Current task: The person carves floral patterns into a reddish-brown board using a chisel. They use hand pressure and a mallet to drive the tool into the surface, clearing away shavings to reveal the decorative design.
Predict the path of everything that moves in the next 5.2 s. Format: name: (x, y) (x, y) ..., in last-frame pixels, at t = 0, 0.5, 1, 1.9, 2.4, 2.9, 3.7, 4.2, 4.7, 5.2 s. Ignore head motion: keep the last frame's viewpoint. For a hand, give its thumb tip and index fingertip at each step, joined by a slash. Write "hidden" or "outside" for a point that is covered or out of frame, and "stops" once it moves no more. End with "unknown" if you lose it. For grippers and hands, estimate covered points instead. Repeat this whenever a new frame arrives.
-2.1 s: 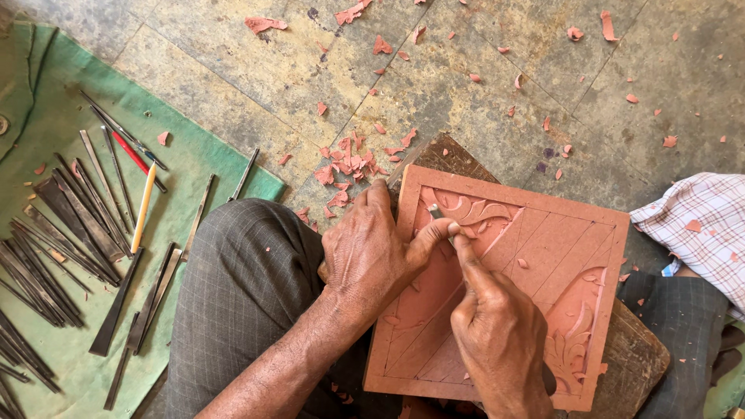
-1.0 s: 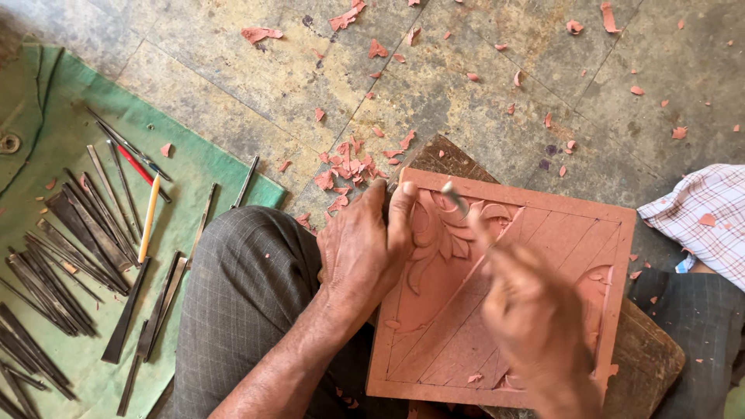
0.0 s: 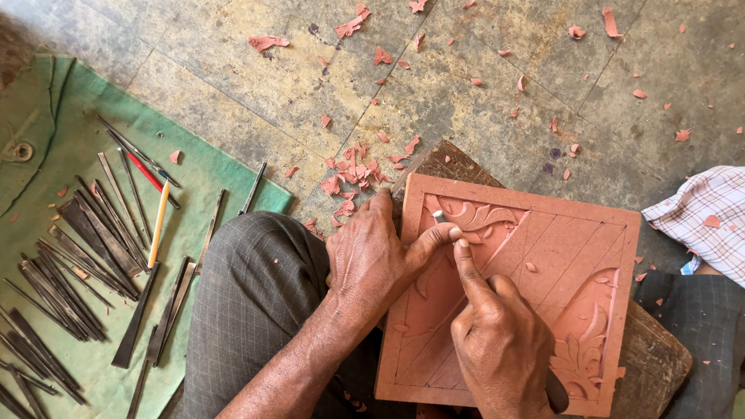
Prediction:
wooden-handled chisel: (442, 220) (439, 211) (477, 192) (513, 256) (543, 212) (515, 257) (518, 222) (515, 242) (514, 292) (521, 305)
left hand: (458, 233)/(392, 222) (452, 216)/(393, 223) (431, 195)/(397, 212) (451, 214)/(392, 225) (457, 223)/(392, 222) (458, 237)/(386, 199) (463, 247)/(387, 192) (449, 238)/(380, 180) (422, 216)/(364, 173) (439, 268)/(382, 180)
right hand: (485, 304)/(461, 245) (492, 277)/(461, 229) (531, 255)/(498, 204) (511, 253)/(463, 215) (529, 219)/(464, 201) (512, 261)/(470, 220) (532, 238)/(477, 205) (514, 245)/(455, 215) (506, 287)/(480, 243) (541, 334)/(530, 286)

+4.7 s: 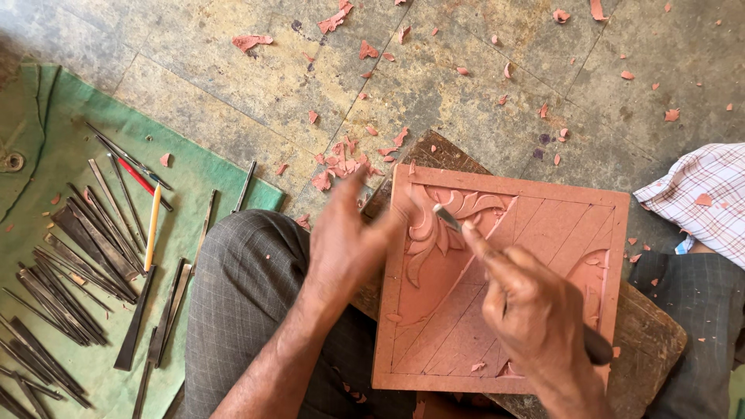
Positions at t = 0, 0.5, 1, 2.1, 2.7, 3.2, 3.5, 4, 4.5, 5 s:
wooden-handled chisel: (506, 274) (515, 287) (547, 394) (357, 240) (507, 270) (347, 239) (355, 240) (418, 258) (432, 335) (442, 385)
left hand: (413, 203)/(355, 164) (432, 253)/(372, 170) outside (421, 227)/(407, 229) (424, 209)/(390, 222) (408, 228)/(394, 234) (436, 219)/(425, 224) (297, 230)/(253, 173) (414, 221)/(405, 207) (387, 311)/(382, 300)
right hand: (499, 269)/(471, 226) (535, 314)/(523, 267) outside/(471, 402) outside (245, 228)/(349, 262) outside outside outside (304, 261)/(340, 286) outside/(448, 351)

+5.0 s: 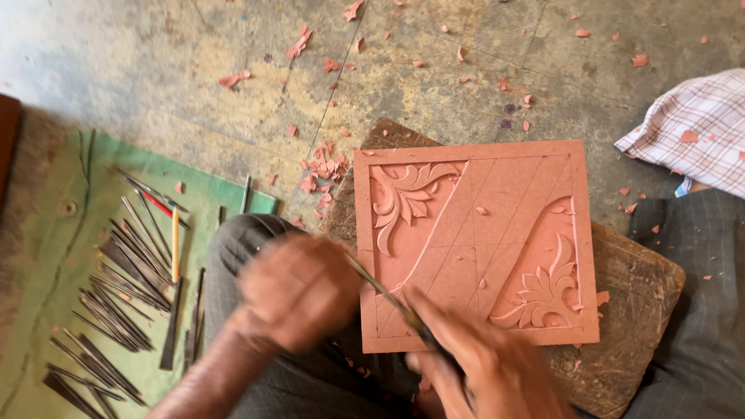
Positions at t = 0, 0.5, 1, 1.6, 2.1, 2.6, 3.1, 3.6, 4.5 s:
wooden-handled chisel: (413, 320) (702, 356) (711, 338) (723, 315) (702, 275) (717, 366) outside (638, 387) outside
reddish-brown carved board: (474, 244) (474, 244) (474, 244) (474, 244) (474, 244) (474, 244) (477, 246) (495, 227) (519, 218)
low dark wooden stool: (501, 265) (501, 265) (501, 265) (501, 265) (501, 265) (501, 265) (497, 264) (518, 247) (542, 210)
left hand: (346, 255)/(341, 246) (383, 265)/(373, 257) (431, 262)/(406, 267) (454, 391)/(429, 316) (458, 362)/(446, 306) (446, 385)/(435, 295) (388, 135)/(391, 117) (376, 130)/(379, 129) (456, 340)/(377, 265)
right hand: (419, 362)/(415, 289) (700, 354)/(695, 321) (694, 331)/(703, 325) (683, 307)/(684, 307) (668, 262)/(669, 264) (690, 339)/(687, 346) (536, 382)/(562, 416) (585, 346)/(620, 380) (576, 388)/(555, 373)

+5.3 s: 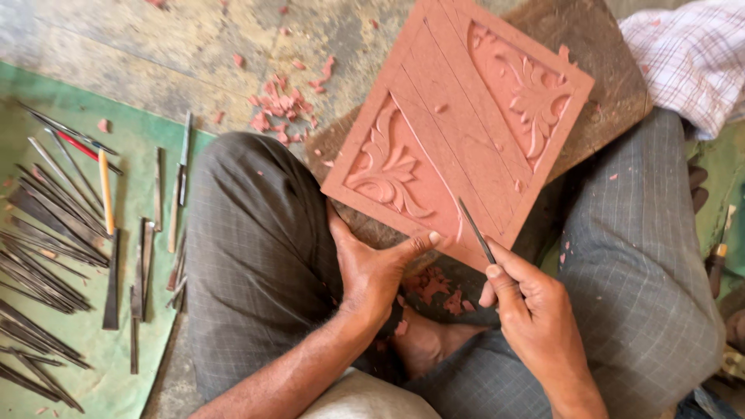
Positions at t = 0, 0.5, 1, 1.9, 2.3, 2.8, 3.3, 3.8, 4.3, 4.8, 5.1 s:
wooden-handled chisel: (491, 258) (486, 245) (478, 241) (477, 228) (473, 228) (466, 230) (445, 222) (458, 219) (471, 224) (457, 227) (439, 240)
left hand: (436, 236)/(340, 191) (446, 229)/(341, 183) (446, 223)/(338, 184) (448, 220)/(347, 186) (448, 220)/(345, 186) (445, 221)/(343, 187) (422, 219)/(345, 189) (449, 221)/(338, 187) (449, 218)/(341, 186) (442, 223)/(338, 188) (420, 225)/(336, 189)
right hand: (490, 272)/(486, 239) (493, 261)/(484, 227) (490, 260)/(471, 213) (514, 261)/(470, 218) (512, 258)/(466, 216) (491, 263)/(457, 220) (447, 257)/(446, 209) (496, 253)/(460, 217) (514, 249)/(467, 216) (496, 257)/(460, 223) (453, 273)/(438, 227)

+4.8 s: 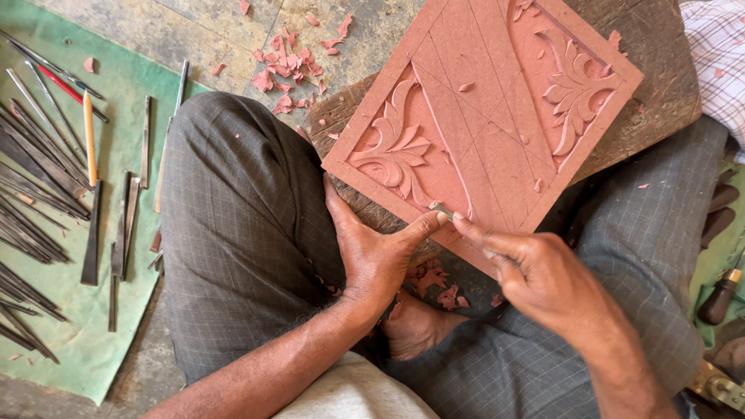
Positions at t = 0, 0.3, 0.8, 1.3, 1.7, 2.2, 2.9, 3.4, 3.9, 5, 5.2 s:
wooden-handled chisel: (456, 221) (435, 232) (443, 218) (457, 216) (451, 221) (413, 225) (426, 221) (426, 218) (401, 221) (412, 219) (403, 217)
left hand: (440, 216)/(333, 165) (417, 216)/(331, 166) (439, 220)/(327, 161) (443, 216)/(335, 164) (435, 218)/(329, 166) (393, 217)/(321, 165) (418, 218)/(319, 162) (417, 216)/(319, 160) (390, 215)/(307, 162) (402, 214)/(311, 147) (398, 214)/(308, 148)
right hand: (494, 259)/(461, 218) (446, 269)/(436, 218) (467, 256)/(453, 213) (519, 254)/(462, 216) (506, 263)/(469, 229) (421, 264)/(419, 209) (450, 263)/(428, 223) (466, 265)/(443, 234) (407, 274)/(406, 233) (456, 271)/(433, 241) (420, 254)/(392, 213)

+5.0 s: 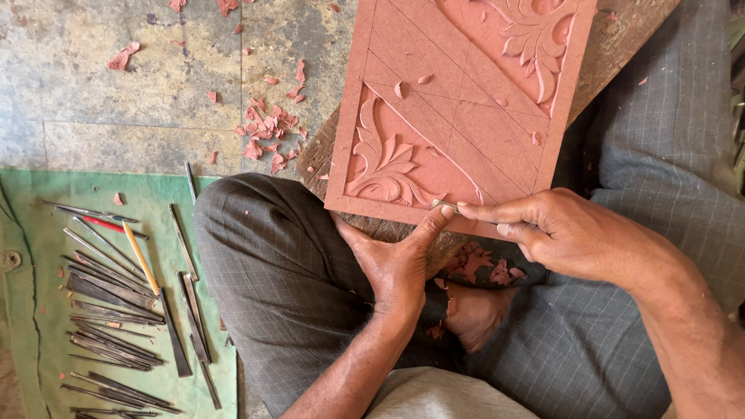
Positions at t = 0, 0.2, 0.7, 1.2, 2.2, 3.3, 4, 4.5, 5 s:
wooden-handled chisel: (456, 207) (449, 211) (419, 210) (453, 255) (446, 252) (445, 251) (439, 246) (421, 215) (447, 242)
left hand: (447, 210)/(341, 183) (443, 211)/(339, 184) (406, 217)/(329, 190) (428, 229)/(346, 179) (421, 215)/(340, 181) (425, 221)/(346, 178) (420, 212)/(346, 179) (376, 206)/(339, 178) (424, 209)/(353, 176)
right hand: (520, 240)/(485, 219) (480, 239)/(438, 212) (427, 259)/(419, 210) (455, 274)/(442, 219) (447, 264)/(428, 219) (446, 265)/(429, 214) (438, 261)/(423, 214) (421, 235)/(414, 183) (450, 257)/(432, 219)

